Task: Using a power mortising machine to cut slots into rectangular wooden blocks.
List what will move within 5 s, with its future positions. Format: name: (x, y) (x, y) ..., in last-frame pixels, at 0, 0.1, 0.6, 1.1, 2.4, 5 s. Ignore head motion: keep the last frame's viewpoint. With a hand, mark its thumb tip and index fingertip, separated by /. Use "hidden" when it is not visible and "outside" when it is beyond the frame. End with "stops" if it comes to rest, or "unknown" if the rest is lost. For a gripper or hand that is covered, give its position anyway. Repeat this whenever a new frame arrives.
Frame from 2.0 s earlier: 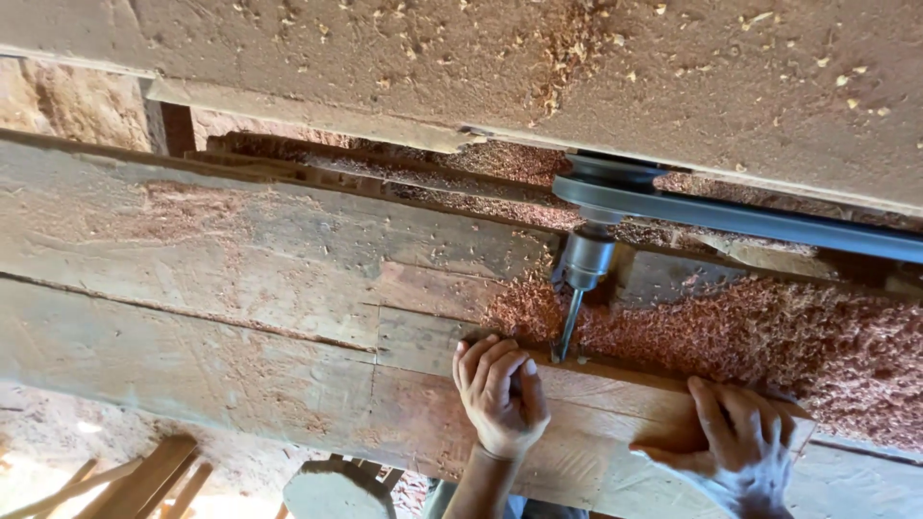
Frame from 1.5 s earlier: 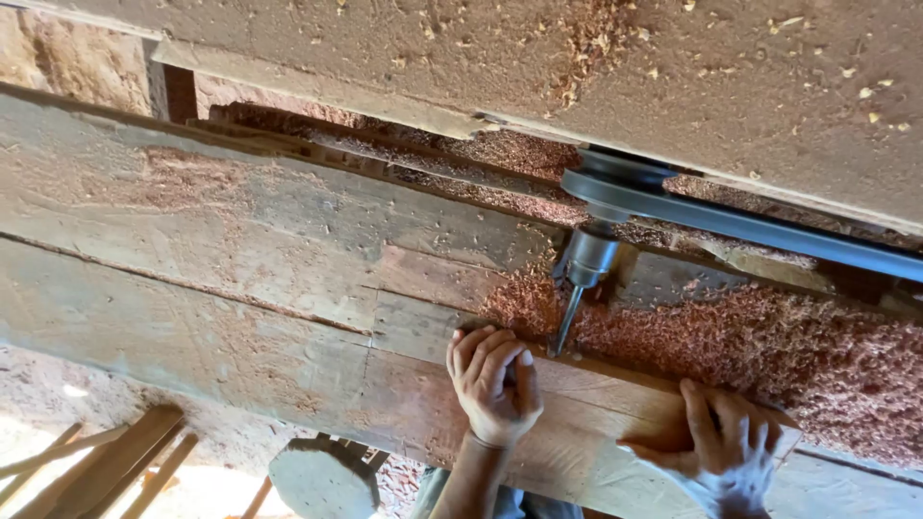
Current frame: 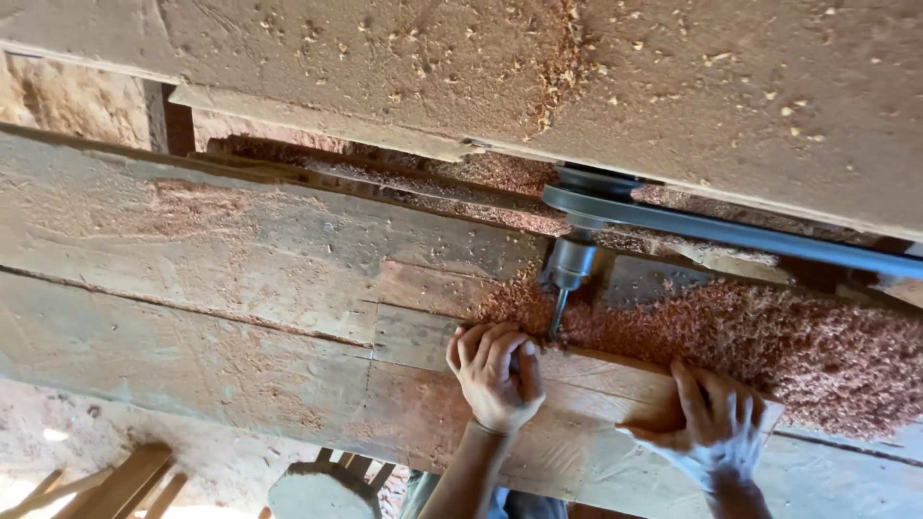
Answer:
left hand: (527, 343)/(527, 338) (525, 344)/(525, 338) (520, 344)/(526, 335) (521, 350)/(527, 341) (507, 363)/(510, 347) (524, 351)/(524, 340)
right hand: (623, 421)/(682, 359) (624, 421)/(681, 360) (618, 422)/(670, 359) (608, 425)/(663, 362) (610, 433)/(655, 372) (610, 486)/(665, 424)

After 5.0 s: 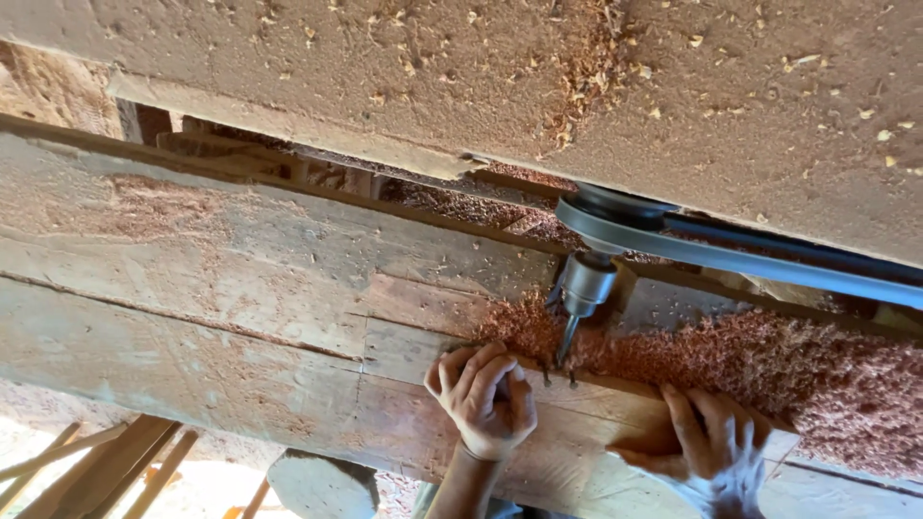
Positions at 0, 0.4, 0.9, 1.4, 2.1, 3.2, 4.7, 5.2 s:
rectangular wooden block: (632, 412) (621, 410) (624, 413) (627, 405) (627, 407) (627, 405) (616, 407) (617, 466)
left hand: (516, 372)/(517, 360) (501, 381)/(508, 369) (502, 387)/(508, 378) (503, 380)/(512, 370) (500, 379)/(511, 367) (502, 386)/(510, 371) (490, 378)/(501, 365) (490, 438)/(489, 425)
right hand: (606, 503)/(669, 441) (607, 442)/(667, 376) (612, 447)/(664, 384) (611, 441)/(662, 379) (609, 438)/(666, 378) (612, 439)/(664, 372) (591, 436)/(645, 375) (582, 463)/(649, 430)

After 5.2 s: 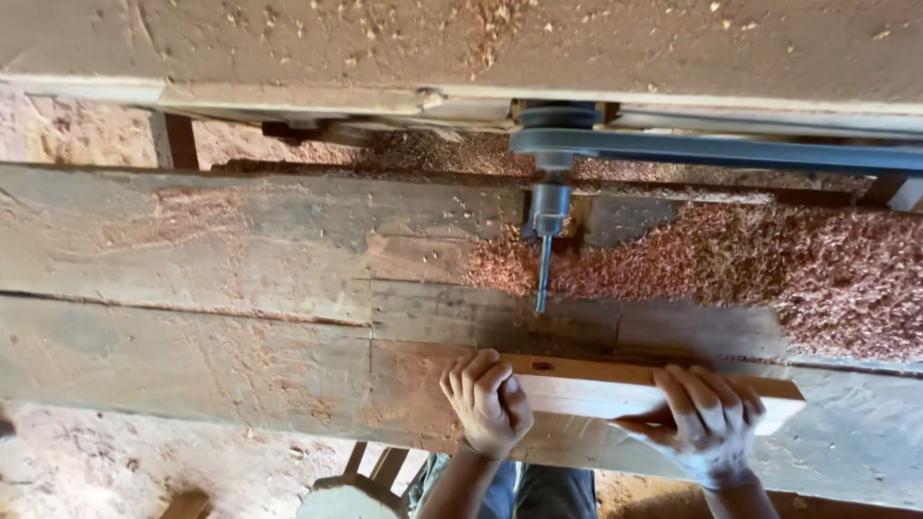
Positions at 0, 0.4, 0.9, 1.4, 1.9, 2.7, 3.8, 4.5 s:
rectangular wooden block: (635, 392) (624, 381) (616, 351) (622, 339) (625, 330) (622, 347) (619, 341) (619, 336)
left hand: (511, 373)/(508, 360) (515, 372)/(503, 346) (506, 327)/(504, 317) (513, 317)/(512, 305) (517, 315)/(511, 303) (509, 328)/(503, 316) (509, 322)/(505, 313) (514, 315)/(509, 303)
right hand: (607, 410)/(664, 365) (604, 421)/(645, 355) (605, 402)/(648, 333) (611, 391)/(653, 323) (607, 383)/(655, 311) (606, 400)/(646, 326) (608, 394)/(645, 324) (608, 390)/(653, 320)

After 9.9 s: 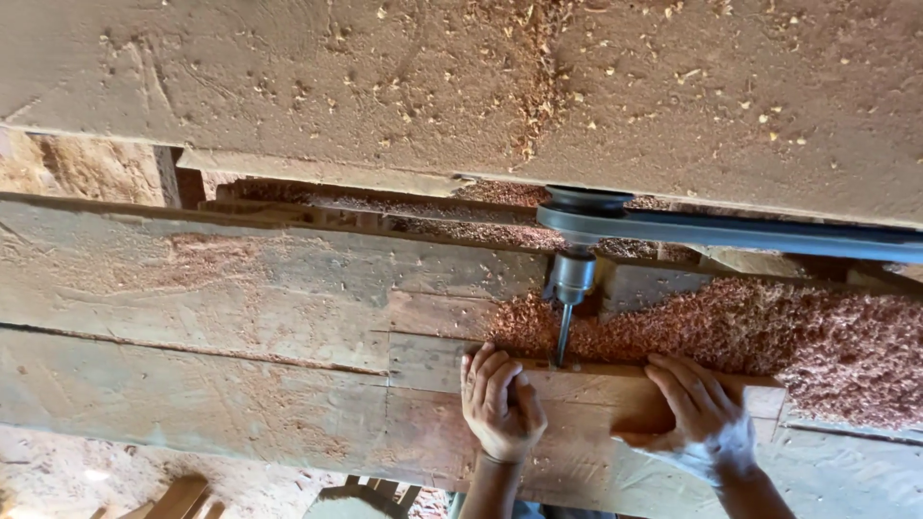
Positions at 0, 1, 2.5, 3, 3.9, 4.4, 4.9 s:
rectangular wooden block: (632, 391) (630, 392) (628, 388) (621, 389) (629, 385) (616, 378) (618, 384)

